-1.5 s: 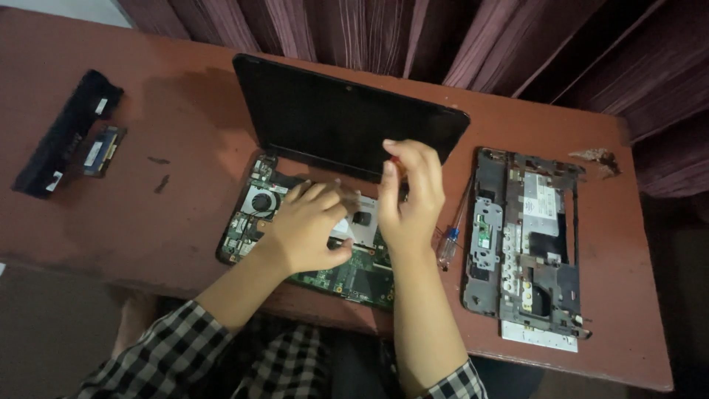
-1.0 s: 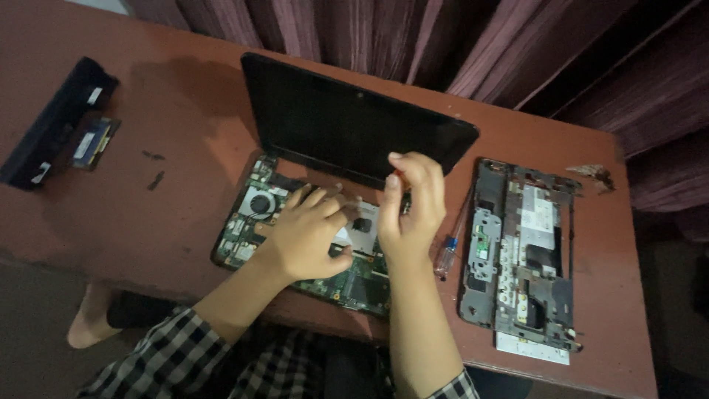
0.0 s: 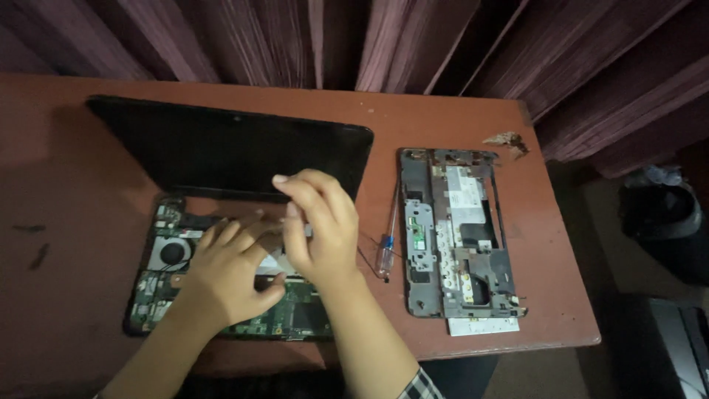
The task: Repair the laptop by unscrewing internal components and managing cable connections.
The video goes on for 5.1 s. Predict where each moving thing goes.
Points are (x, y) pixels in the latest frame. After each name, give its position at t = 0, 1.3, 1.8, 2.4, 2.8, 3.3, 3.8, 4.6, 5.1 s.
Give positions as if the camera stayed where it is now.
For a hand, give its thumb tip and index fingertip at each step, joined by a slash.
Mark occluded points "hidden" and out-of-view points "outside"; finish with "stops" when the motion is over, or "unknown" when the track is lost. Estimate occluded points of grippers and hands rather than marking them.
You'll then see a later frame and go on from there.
yellow screwdriver with red cap: hidden (318, 198) (300, 190) (293, 200) (310, 202) (312, 186) (311, 187) (293, 203) (311, 206)
left hand: (287, 277)/(274, 246) (285, 275)/(270, 253) (284, 277)/(267, 256) (284, 280)/(273, 248) (282, 282)/(275, 246) (277, 275)/(282, 231) (281, 267)/(275, 227) (282, 269)/(279, 230) (59, 150)/(80, 138)
right hand: (293, 200)/(276, 179) (304, 189)/(300, 176) (296, 190)/(293, 176) (304, 194)/(299, 161) (296, 188)/(305, 168) (316, 181)/(329, 156) (318, 192)/(324, 163) (292, 198)/(304, 195) (313, 189)/(330, 187)

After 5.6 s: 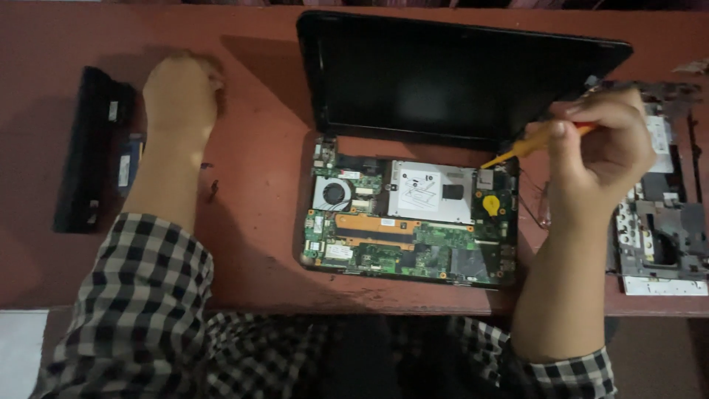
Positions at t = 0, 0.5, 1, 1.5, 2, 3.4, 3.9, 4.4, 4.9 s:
yellow screwdriver with red cap: (536, 140) (533, 140) (540, 182) (504, 199) (502, 193) (576, 240) (531, 224) (525, 221) (519, 219)
left hand: (198, 81)/(216, 82) (381, 148)/(385, 153) (372, 151)/(371, 151) (366, 157)/(373, 160) (368, 153)/(373, 156) (398, 221)/(414, 175) (390, 218)/(396, 198) (390, 222)/(397, 198) (390, 225)/(393, 200)
right hand: (556, 118)/(566, 116) (557, 116)/(564, 115) (598, 233)/(608, 178) (570, 255)/(560, 201) (573, 255)/(560, 182) (626, 245)/(610, 237) (553, 229)/(577, 210) (551, 223)/(573, 210) (544, 219)/(564, 200)

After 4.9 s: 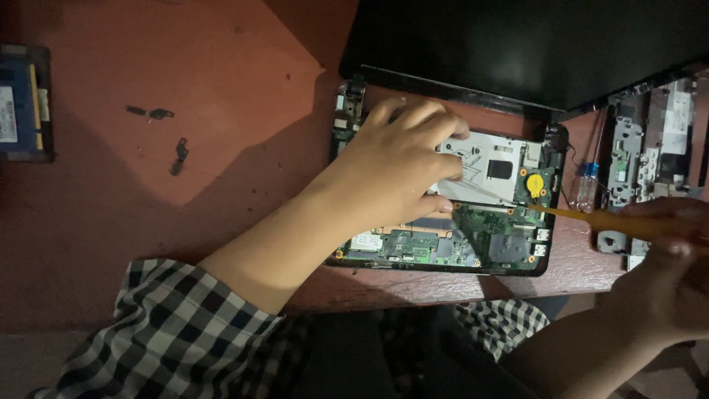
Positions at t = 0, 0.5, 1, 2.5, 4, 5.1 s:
yellow screwdriver with red cap: (620, 223) (615, 217) (631, 234) (636, 230) (625, 216) (626, 211)
right hand: (674, 233)/(682, 207) (672, 222)/(676, 209) (665, 262)/(687, 231) outside/(686, 208) (679, 228)/(676, 193) (684, 212)/(684, 180)

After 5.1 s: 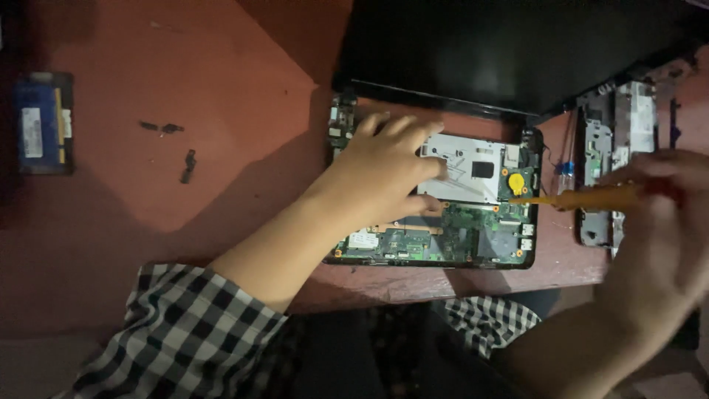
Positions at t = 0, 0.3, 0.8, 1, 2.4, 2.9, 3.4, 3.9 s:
yellow screwdriver with red cap: (593, 198) (591, 204) (592, 201) (595, 201) hidden (586, 209) (591, 214) (619, 221)
left hand: (435, 213)/(439, 180) (433, 210)/(435, 181) (431, 210)/(438, 179) (436, 212)/(439, 180) (440, 217)/(449, 175) (131, 125)/(153, 100) (158, 124)/(164, 116) (155, 123)/(162, 114)
right hand: (642, 196)/(637, 167) (607, 194)/(620, 187) (616, 182)/(629, 181) (645, 205)/(635, 165) unknown

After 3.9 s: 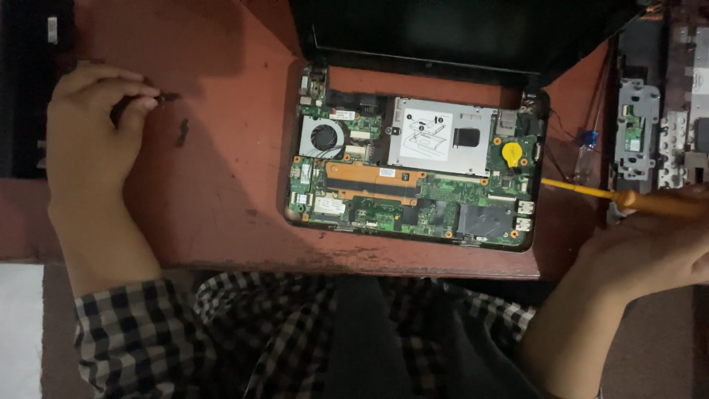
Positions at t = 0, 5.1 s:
left hand: (147, 98)/(151, 90) (354, 219)/(350, 220)

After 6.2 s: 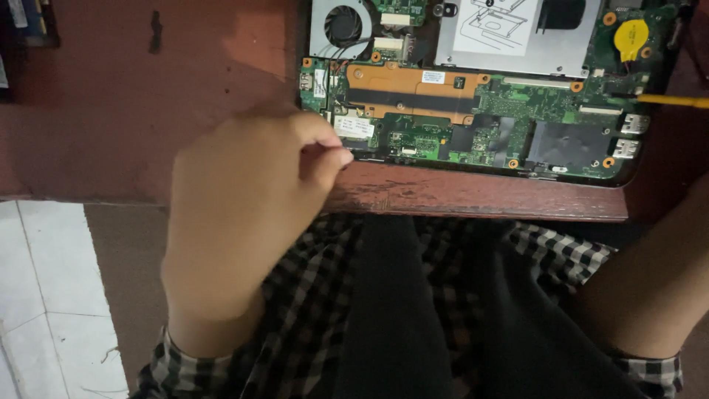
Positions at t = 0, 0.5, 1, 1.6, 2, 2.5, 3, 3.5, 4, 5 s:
yellow screwdriver with red cap: hidden hidden (555, 189) (532, 172) (528, 167) (530, 170) (538, 171) (538, 172) stops
small black metal bracket: (359, 155) (369, 154) (373, 154) (372, 149) (370, 148) (369, 148) (375, 147) (377, 146) (376, 146) (367, 145)
left hand: (336, 151)/(338, 162) (350, 157)/(338, 177) (352, 150)/(333, 173) (354, 152)/(340, 163) (344, 151)/(345, 161) (339, 152)/(342, 164) (340, 149)/(345, 165) (337, 152)/(344, 168) (343, 150)/(346, 159) (335, 144)/(348, 151)

